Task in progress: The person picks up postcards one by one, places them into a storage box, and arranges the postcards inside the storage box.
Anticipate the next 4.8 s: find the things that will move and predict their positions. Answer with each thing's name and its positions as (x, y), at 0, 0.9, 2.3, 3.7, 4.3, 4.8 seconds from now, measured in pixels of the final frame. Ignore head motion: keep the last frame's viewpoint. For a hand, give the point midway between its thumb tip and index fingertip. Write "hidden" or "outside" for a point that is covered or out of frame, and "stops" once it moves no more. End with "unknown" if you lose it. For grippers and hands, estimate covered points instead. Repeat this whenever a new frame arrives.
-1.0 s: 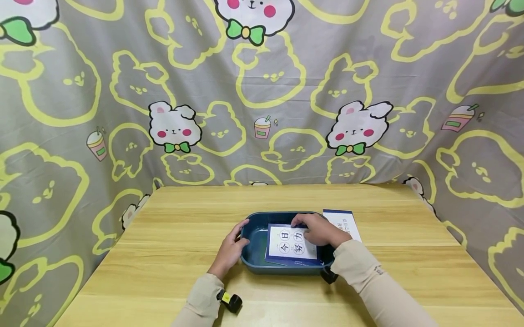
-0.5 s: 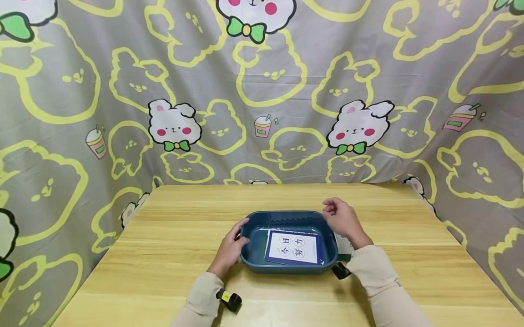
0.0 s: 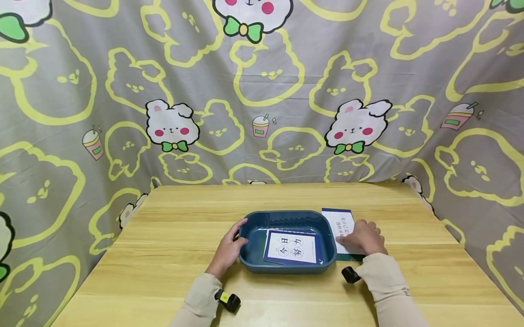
white postcard with gray text: (341, 230) (350, 225) (351, 209) (319, 211) (297, 232) (293, 242)
right hand: (350, 237) (367, 227) (370, 212) (337, 209) (311, 224) (302, 230)

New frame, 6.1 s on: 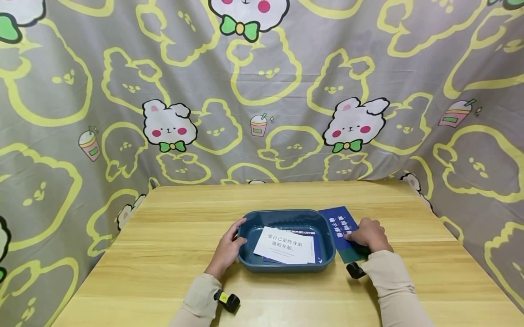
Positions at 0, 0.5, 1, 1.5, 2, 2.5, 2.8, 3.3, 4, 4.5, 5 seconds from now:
blue postcard with white text: (342, 227) (347, 225) (347, 211) (347, 202) (342, 198) (332, 197) (324, 201) (304, 217) (289, 241) stops
right hand: (356, 236) (361, 233) (365, 215) (366, 206) (362, 199) (354, 195) (343, 197) (320, 210) (301, 230) (303, 228) (319, 215)

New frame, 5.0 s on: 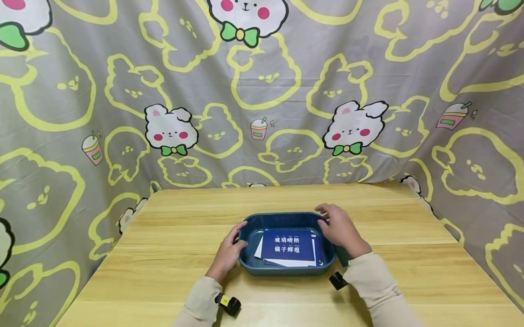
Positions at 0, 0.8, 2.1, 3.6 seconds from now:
dark green postcard: (343, 255) (348, 239) (345, 211) (286, 248)
right hand: (320, 217) (355, 241) (362, 207) (298, 227)

